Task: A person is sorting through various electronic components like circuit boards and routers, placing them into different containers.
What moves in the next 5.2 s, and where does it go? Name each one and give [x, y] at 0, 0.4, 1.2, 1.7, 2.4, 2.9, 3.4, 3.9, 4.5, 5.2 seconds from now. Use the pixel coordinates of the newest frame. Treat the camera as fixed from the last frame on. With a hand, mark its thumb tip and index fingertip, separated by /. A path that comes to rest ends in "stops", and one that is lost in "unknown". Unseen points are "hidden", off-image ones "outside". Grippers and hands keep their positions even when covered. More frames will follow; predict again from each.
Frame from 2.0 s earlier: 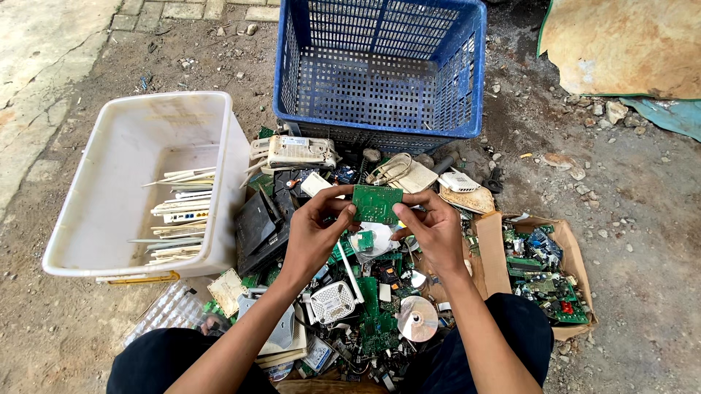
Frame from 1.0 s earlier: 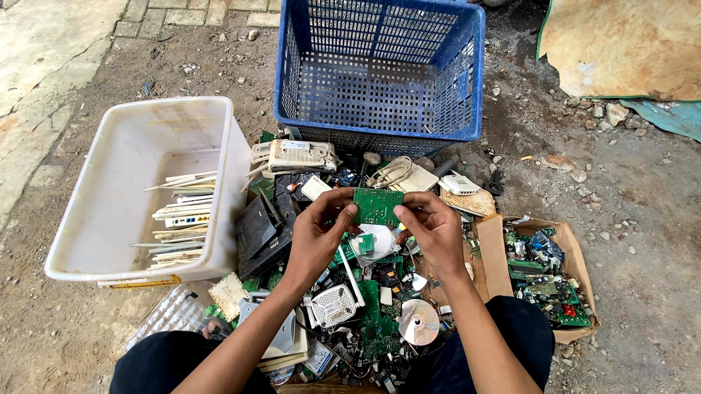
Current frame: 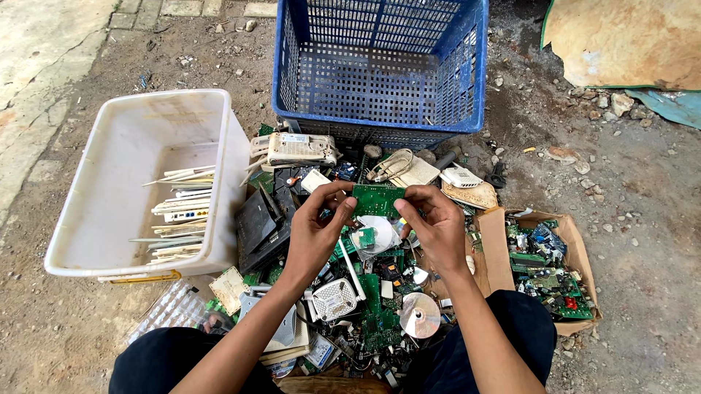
rectangular green circuit board: [378, 200] [374, 201] [543, 245] [540, 253] stops
small green circuit board with silver ports: hidden hidden hidden hidden hidden [408, 292] [419, 193] [347, 199] [360, 198] [357, 191]
left hand: [351, 199]/[352, 183] [352, 203]/[349, 184] [388, 266]/[379, 253] [380, 318]/[376, 319] [383, 319]/[383, 313] [378, 299]/[374, 293] [368, 207]/[369, 190] [326, 203]/[335, 199] [339, 201]/[340, 195] [331, 199]/[337, 183]
right hand: [398, 206]/[403, 198] [406, 204]/[401, 198] [567, 245]/[562, 239] [553, 259]/[553, 248] [415, 281]/[415, 284] [412, 290]/[418, 291] [442, 196]/[446, 188] [364, 204]/[368, 200] [378, 202]/[380, 199] [384, 202]/[381, 186]

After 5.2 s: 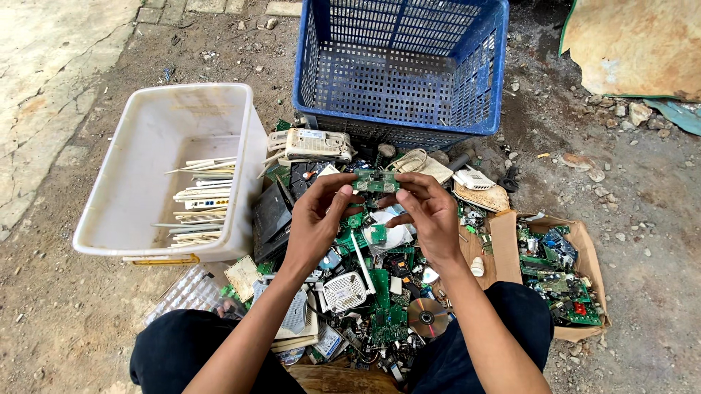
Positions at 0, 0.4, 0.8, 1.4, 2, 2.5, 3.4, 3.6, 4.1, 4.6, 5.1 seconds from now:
small green circuit board with silver ports: [375, 182] [376, 183] [374, 184] [416, 185] [540, 261] [534, 258] stops
small dark board with white and blue ribbon cable: hidden hidden hidden hidden hidden hidden [428, 269] [439, 247] [409, 186] [388, 190] [393, 188]
left hand: [351, 188]/[357, 174] [351, 193]/[351, 171] [348, 194]/[347, 168] [359, 202]/[364, 186] [388, 285]/[389, 266] [399, 288]/[395, 281] [406, 277]/[403, 268] [412, 270]/[408, 257] [405, 201]/[399, 185] [372, 186]/[374, 180] [379, 189]/[382, 182]
right hand: [401, 193]/[398, 178] [398, 198]/[400, 180] [394, 201]/[397, 180] [435, 187]/[437, 177] [559, 260]/[560, 261] [498, 268]/[504, 250] [429, 269]/[433, 267] [458, 241]/[456, 246] [433, 179]/[437, 190] [405, 199]/[405, 192] [412, 196]/[410, 188]

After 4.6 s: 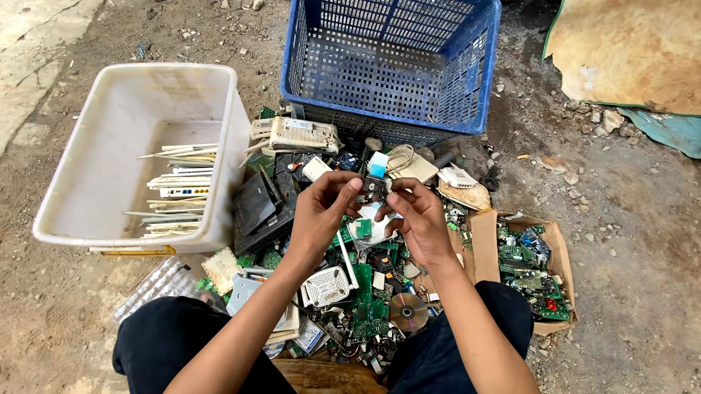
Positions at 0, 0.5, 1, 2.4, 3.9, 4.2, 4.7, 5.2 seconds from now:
small dark board with white and blue ribbon cable: [373, 185] [379, 184] [379, 183] [382, 188] [552, 268] [546, 265] stops
left hand: [358, 181]/[360, 175] [365, 184]/[368, 177] [365, 184]/[367, 174] [364, 185]/[367, 171] [387, 305]/[387, 300] [390, 299]/[388, 298] [383, 294]/[380, 292] [384, 293]/[381, 291]
right hand: [390, 195]/[391, 188] [398, 192]/[396, 184] [396, 191]/[398, 177] [403, 198]/[405, 174] [556, 268]/[562, 265] [445, 273]/[445, 270] [400, 264]/[407, 261] [402, 266]/[402, 258]

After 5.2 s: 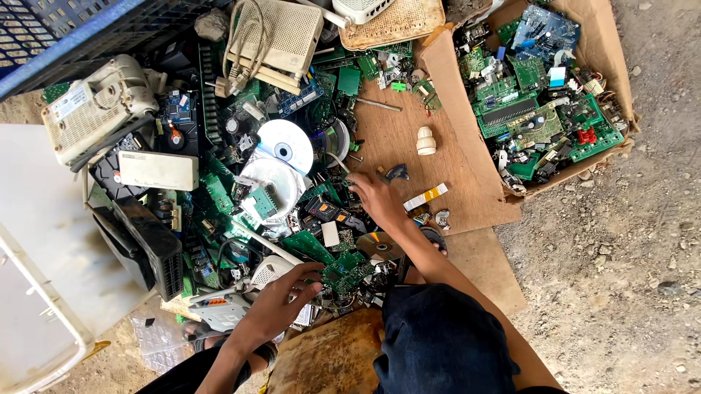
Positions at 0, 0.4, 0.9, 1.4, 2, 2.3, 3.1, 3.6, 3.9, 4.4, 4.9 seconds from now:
narrow green circuit board strip: [346, 188] [367, 191] [263, 230] outside outside outside outside outside outside outside outside
left hand: [319, 286]/[324, 269] [322, 284]/[327, 266] [234, 280]/[238, 233] outside outside outside outside outside outside outside outside
right hand: [353, 187]/[348, 178] [372, 185]/[372, 183] [277, 209]/[276, 181] outside outside outside outside outside outside outside outside

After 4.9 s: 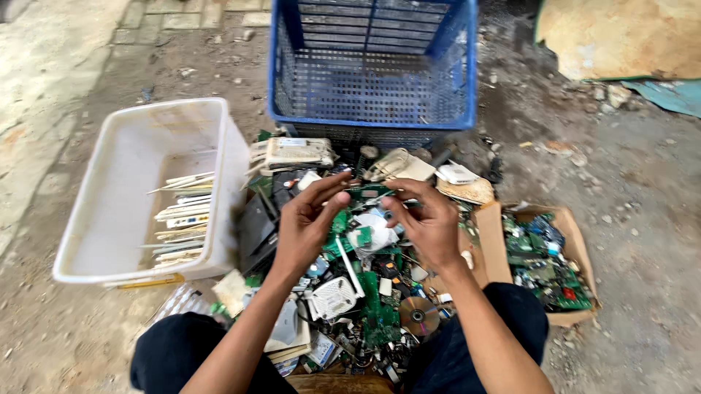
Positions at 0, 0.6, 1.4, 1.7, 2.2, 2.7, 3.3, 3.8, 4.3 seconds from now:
narrow green circuit board strip: [370, 193] [516, 201] [571, 252] hidden hidden hidden hidden hidden hidden
U-shaped metal rod: hidden hidden [412, 247] [412, 247] [412, 247] [407, 253] [446, 264] stops
small green board with white connector: hidden hidden hidden hidden hidden hidden [398, 265] [433, 212] [359, 194]
left hand: [348, 197]/[346, 169] [388, 230]/[387, 201] [398, 289]/[395, 287] [406, 293]/[405, 292] [402, 294]/[401, 291] [405, 293]/[403, 292] [396, 297]/[394, 292] [395, 246]/[390, 233] [341, 200]/[345, 198]
right hand: [386, 202]/[388, 188] [544, 211]/[543, 206] [580, 248]/[578, 246] [572, 238]/[575, 231] [418, 274]/[421, 270] [422, 276]/[410, 264] [417, 279]/[400, 264] [440, 215]/[443, 204] [379, 195]/[374, 192]

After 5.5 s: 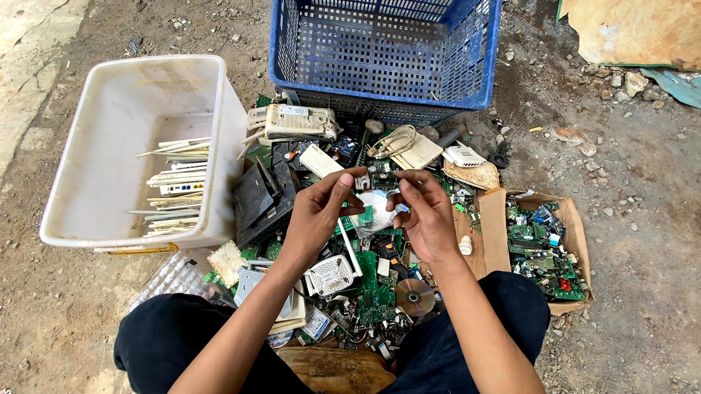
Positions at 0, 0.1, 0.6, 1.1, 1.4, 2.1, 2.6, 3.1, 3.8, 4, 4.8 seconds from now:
small green board with white connector: [377, 178] [378, 178] [374, 181] [373, 185] [408, 189] [562, 239] hidden hidden hidden hidden hidden
blue circuit board: [419, 280] [419, 280] [419, 280] [419, 280] [419, 280] [419, 280] [419, 280] [419, 280] [449, 229] [451, 183] [364, 174]
left hand: [349, 178]/[363, 169] [356, 182]/[364, 166] [355, 185]/[355, 167] [355, 186]/[347, 165] [357, 184]/[371, 182] [383, 264]/[381, 254] [383, 268]/[383, 266] [398, 268]/[395, 265] [412, 234]/[408, 225] [416, 212]/[409, 196] [330, 180]/[331, 158]
right hand: [403, 183]/[398, 176] [401, 184]/[397, 177] [397, 189]/[396, 180] [393, 198]/[387, 180] [421, 194]/[423, 174] [567, 239]/[568, 236] [562, 246]/[569, 248] [429, 276]/[425, 270] [451, 228]/[461, 225] [463, 184]/[469, 162] [395, 187]/[398, 181]

